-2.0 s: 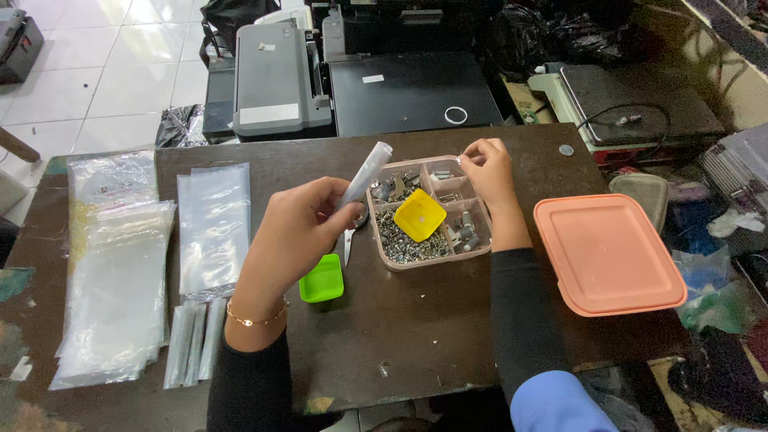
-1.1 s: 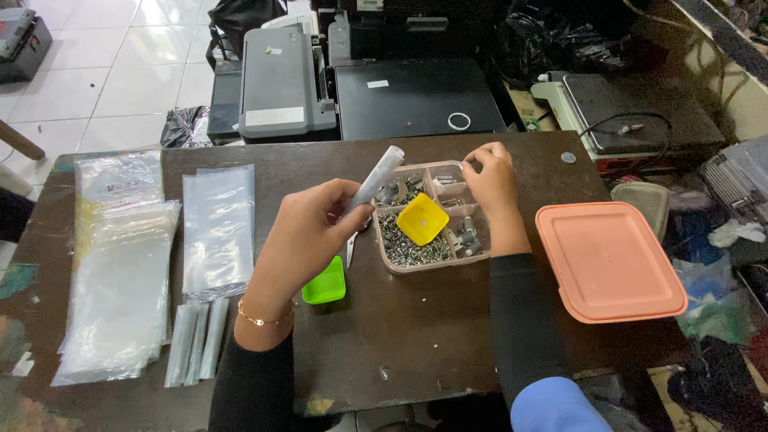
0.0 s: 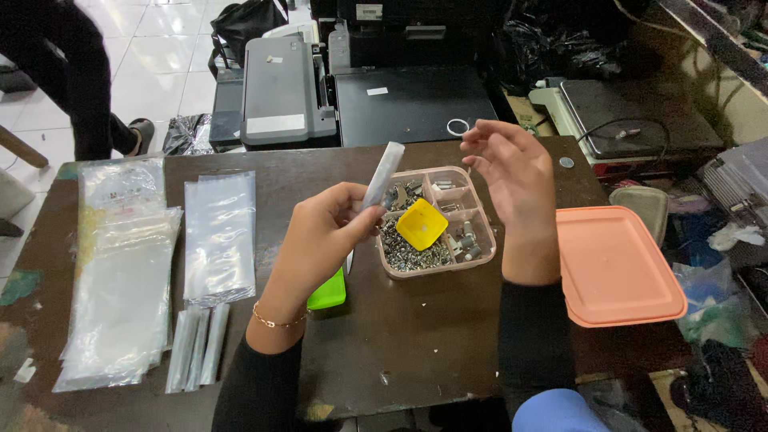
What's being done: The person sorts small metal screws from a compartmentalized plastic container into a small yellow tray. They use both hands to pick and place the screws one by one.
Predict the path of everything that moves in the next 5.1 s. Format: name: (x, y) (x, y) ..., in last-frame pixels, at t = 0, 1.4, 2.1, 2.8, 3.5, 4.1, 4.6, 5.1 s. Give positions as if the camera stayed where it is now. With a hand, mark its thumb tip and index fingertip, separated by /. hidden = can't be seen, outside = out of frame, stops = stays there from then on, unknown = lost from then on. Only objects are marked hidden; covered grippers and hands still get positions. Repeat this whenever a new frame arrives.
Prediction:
rolled clear plastic bag: (380, 179) (386, 179) (383, 176) (384, 176) (386, 177) (399, 190) stops
left hand: (373, 215)/(378, 201) (396, 220)/(395, 199) (394, 218)/(389, 195) (393, 215)/(383, 193) (392, 215)/(382, 192) (391, 217)/(390, 197) (393, 221)/(387, 198) (406, 225)/(392, 192)
right hand: (492, 138)/(480, 124) (405, 209)/(398, 205) (399, 207)/(396, 201) (399, 203)/(395, 198) (393, 203)/(394, 194) (388, 211)/(407, 198) (391, 215)/(406, 192) (418, 206)/(409, 195)

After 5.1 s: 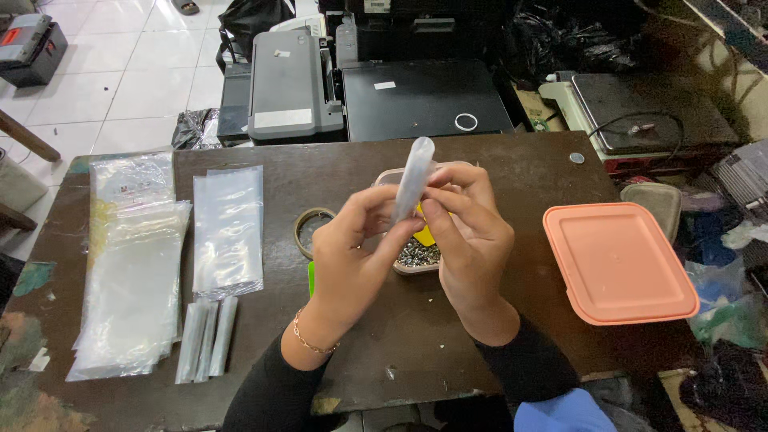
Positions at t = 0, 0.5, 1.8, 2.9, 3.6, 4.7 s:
rolled clear plastic bag: (410, 182) (418, 191) (425, 194) (388, 207) (380, 197) (409, 202)
left hand: (415, 221)/(402, 187) (421, 236)/(397, 209) (404, 216)/(411, 197) (376, 196)/(377, 173) (372, 195)/(365, 171) (395, 218)/(406, 192)
right hand: (427, 202)/(419, 191) (429, 209)/(421, 199) (431, 191)/(441, 152) (393, 236)/(380, 211) (399, 235)/(385, 213) (441, 192)/(427, 166)

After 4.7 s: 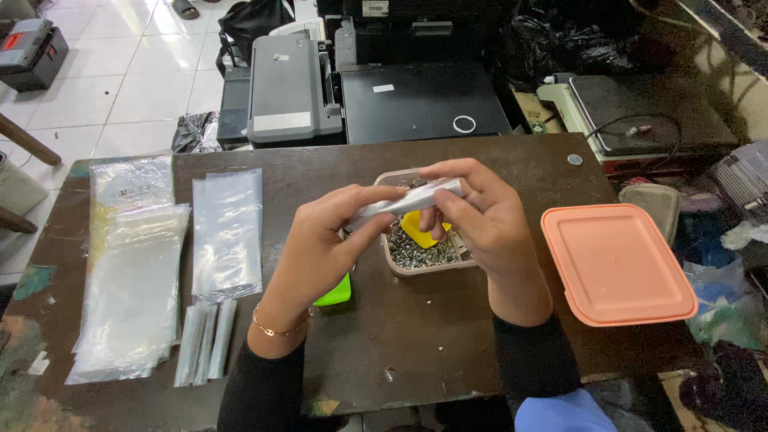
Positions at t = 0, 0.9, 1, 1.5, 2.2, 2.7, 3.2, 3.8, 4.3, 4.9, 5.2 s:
rolled clear plastic bag: (406, 203) (410, 199) (409, 198) (411, 203) (411, 210) (414, 238) (272, 317) (199, 329) (208, 328) stops
left hand: (391, 219)/(402, 193) (392, 224)/(392, 186) (385, 220)/(388, 187) (386, 221)/(385, 182) (394, 230)/(397, 205) (415, 260)/(405, 236) (273, 342)/(266, 328) (199, 347)/(187, 338) (212, 341)/(197, 347) (223, 342)/(190, 328) (225, 341)/(190, 330)
right hand: (438, 193)/(424, 167) (448, 186)/(440, 176) (448, 186)/(441, 177) (428, 207)/(425, 188) (436, 195)/(427, 183) (431, 224)/(423, 217) (448, 266)/(431, 215) (506, 262)/(496, 209) (527, 247)/(519, 199) (499, 236)/(491, 197) (413, 241)/(422, 192)

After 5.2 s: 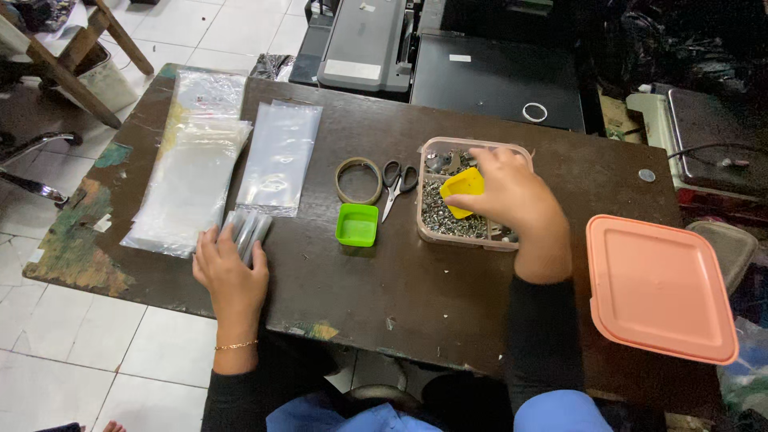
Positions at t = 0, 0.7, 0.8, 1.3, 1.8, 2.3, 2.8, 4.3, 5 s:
small yellow tray: (464, 193) (389, 282) stops
right hand: (450, 200)/(473, 155) (401, 299)/(378, 260) (397, 294)/(384, 259) (478, 195)/(469, 198) (476, 201)/(475, 202) (456, 191)/(450, 194) (451, 196)/(450, 197) (453, 199)/(456, 199) (454, 201)/(461, 205)

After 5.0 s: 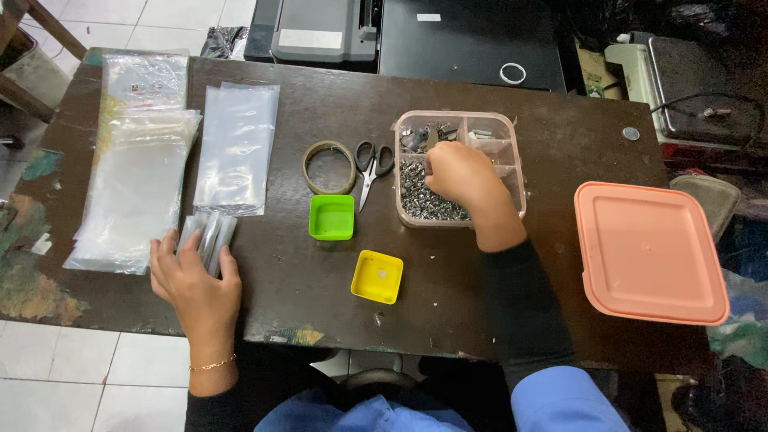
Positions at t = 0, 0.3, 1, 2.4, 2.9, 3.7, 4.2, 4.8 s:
left hand: (224, 253)/(198, 238) (222, 250)/(197, 237) (221, 253)/(196, 238) (216, 254)/(192, 241) (220, 254)/(194, 241) (216, 255)/(192, 241) (392, 208)/(398, 200) (419, 195)/(416, 184)
right hand: (434, 181)/(441, 185) (431, 180)/(442, 184) (447, 172)/(438, 179) (442, 182)/(449, 182) (399, 245)/(394, 241) (441, 185)/(436, 183) (436, 191)/(433, 189) (452, 187)/(447, 187)

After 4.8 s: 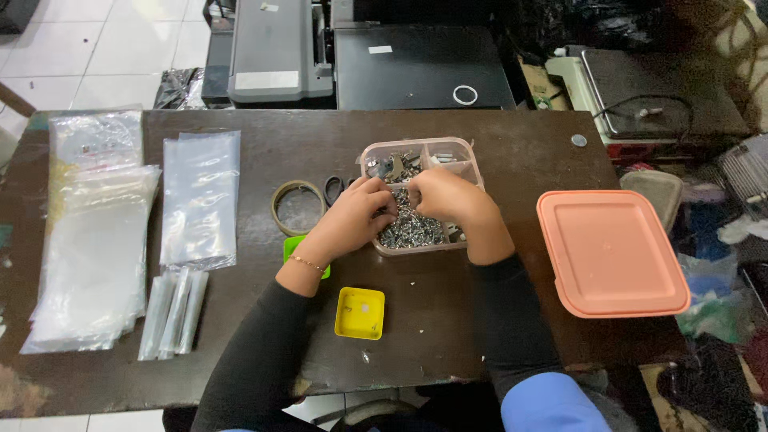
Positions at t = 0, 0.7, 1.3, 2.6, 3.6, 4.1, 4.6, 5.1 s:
left hand: (392, 224)/(388, 214) (403, 230)/(396, 222) (362, 280)/(361, 273) (388, 229)/(384, 227) (381, 252)/(376, 254) (383, 272)/(382, 274) (373, 289)/(371, 289) (382, 222)/(380, 219)
right hand: (423, 211)/(418, 212) (418, 214)/(427, 215) (390, 278)/(385, 276) (413, 221)/(416, 220) (412, 215)/(415, 217) (412, 212)/(416, 215) (415, 208)/(415, 213) (406, 215)/(404, 219)

